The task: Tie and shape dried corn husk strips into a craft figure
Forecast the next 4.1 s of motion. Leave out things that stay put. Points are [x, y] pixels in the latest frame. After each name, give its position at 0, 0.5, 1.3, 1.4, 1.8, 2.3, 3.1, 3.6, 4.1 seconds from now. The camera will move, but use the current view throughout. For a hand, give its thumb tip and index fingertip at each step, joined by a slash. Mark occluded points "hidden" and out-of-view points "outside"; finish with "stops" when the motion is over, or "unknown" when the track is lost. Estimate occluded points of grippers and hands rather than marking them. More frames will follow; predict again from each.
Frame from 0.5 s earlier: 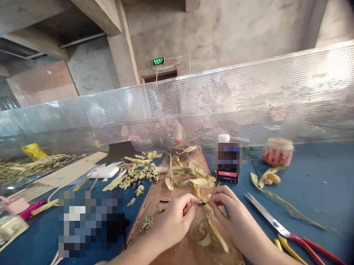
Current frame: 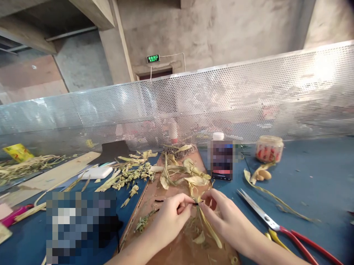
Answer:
left hand: [192, 205]/[195, 210] [196, 208]/[196, 216] [193, 207]/[189, 216] [194, 205]/[189, 215] [195, 202]/[192, 212] [196, 202]/[194, 214] [196, 203]/[193, 198] [196, 202]/[195, 204] [198, 214]/[200, 215]
right hand: [204, 204]/[204, 207] [201, 201]/[212, 214] [209, 200]/[215, 212] [208, 198]/[216, 213] [206, 201]/[214, 214] [208, 204]/[208, 215] [202, 199]/[201, 207] [204, 203]/[199, 211] [206, 206]/[199, 213]

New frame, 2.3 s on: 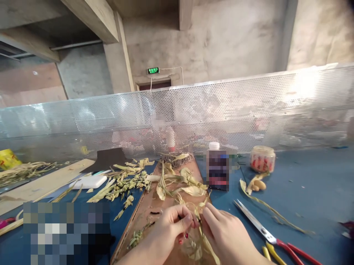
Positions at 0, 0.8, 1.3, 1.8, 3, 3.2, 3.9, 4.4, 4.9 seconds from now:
dried corn husk bundle: [201, 227] [197, 223] [197, 227] [199, 232] [200, 233] [199, 233] [199, 234] [195, 224] [202, 240]
short black string: hidden hidden [192, 211] [193, 221] [192, 216] [192, 217] [191, 222] [190, 219] [191, 224]
left hand: [194, 214]/[191, 226] [194, 214]/[190, 209] [193, 213]/[193, 216] [195, 227]/[198, 227] [193, 214]/[192, 217] [193, 216]/[191, 216] [193, 214]/[194, 220] [191, 214]/[192, 219] [190, 219]/[192, 227]
right hand: [205, 215]/[205, 227] [200, 210]/[199, 219] [202, 215]/[196, 223] [204, 218]/[196, 226] [198, 218]/[196, 225] [198, 219]/[197, 227] [198, 219]/[194, 227] [197, 228]/[193, 228] [195, 225]/[193, 231]

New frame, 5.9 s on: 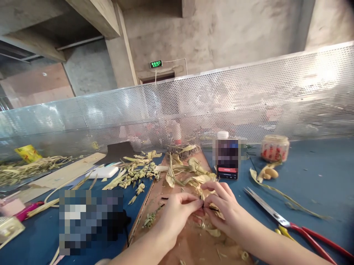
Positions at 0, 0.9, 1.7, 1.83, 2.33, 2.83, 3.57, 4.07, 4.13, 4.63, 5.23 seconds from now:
dried corn husk bundle: [210, 214] [213, 212] [214, 216] [215, 218] [214, 216] [208, 208] [205, 210] [208, 211] [208, 208] [205, 210] [204, 210]
short black string: [202, 202] [203, 202] [203, 201] [202, 201] [201, 196] [196, 188] [193, 190] [194, 191] [193, 188] [191, 191] hidden
left hand: [205, 200]/[206, 206] [203, 197]/[204, 204] [203, 199]/[206, 203] [204, 199]/[206, 203] [202, 197]/[202, 196] [192, 187]/[194, 183] [192, 190]/[195, 184] unknown
right hand: [211, 206]/[208, 211] [209, 201]/[206, 205] [207, 203]/[206, 210] [207, 203]/[205, 210] [201, 196]/[200, 192] [194, 186]/[192, 178] [194, 192]/[191, 182] [193, 193]/[191, 184] [193, 193]/[191, 184] [193, 193]/[192, 183] [198, 192]/[197, 183]

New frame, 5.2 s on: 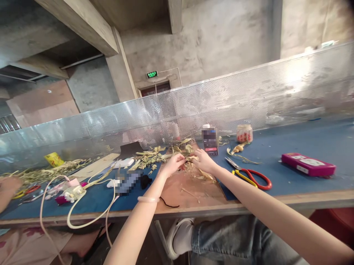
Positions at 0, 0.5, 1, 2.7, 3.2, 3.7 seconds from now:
dried corn husk bundle: [195, 169] [193, 167] [191, 165] [190, 160] [191, 164] [191, 160]

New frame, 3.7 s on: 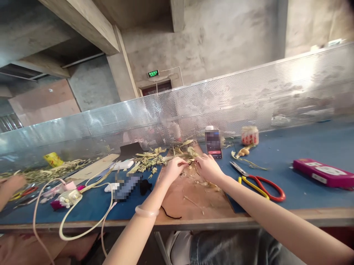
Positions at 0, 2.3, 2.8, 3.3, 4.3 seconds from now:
dried corn husk bundle: [193, 164] hidden [196, 168] stops

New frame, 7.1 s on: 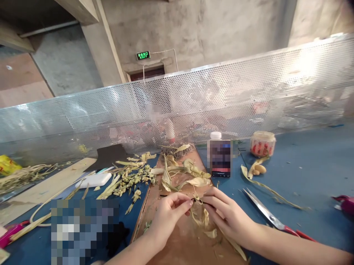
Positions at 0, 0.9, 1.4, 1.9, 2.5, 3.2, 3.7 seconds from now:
dried corn husk bundle: [204, 212] [204, 221] [208, 201] [207, 204] [204, 214] [197, 212] [204, 219]
short black string: [197, 200] [196, 207] [196, 208] [198, 211] [198, 208] stops
left hand: [193, 202]/[193, 204] [196, 210]/[196, 212] [198, 221]/[200, 218] [197, 216]/[200, 218] [197, 208]/[195, 210] [195, 203]/[193, 207] [197, 206]/[195, 208]
right hand: [209, 208]/[199, 206] [207, 217]/[198, 218] unknown

